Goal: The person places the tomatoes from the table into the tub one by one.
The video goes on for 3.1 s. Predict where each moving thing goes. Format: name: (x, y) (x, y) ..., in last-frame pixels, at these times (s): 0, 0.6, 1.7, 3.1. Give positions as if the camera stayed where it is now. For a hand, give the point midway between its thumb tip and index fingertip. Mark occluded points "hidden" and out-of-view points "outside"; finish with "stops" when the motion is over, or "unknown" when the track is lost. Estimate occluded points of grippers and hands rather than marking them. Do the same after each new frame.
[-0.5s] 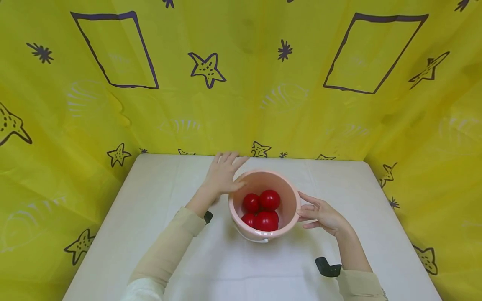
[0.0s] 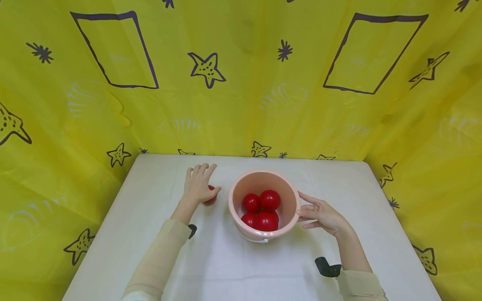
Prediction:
red tomato: (210, 196) (209, 195) (218, 174) (254, 204)
left hand: (221, 176) (212, 194) (221, 174) (258, 206)

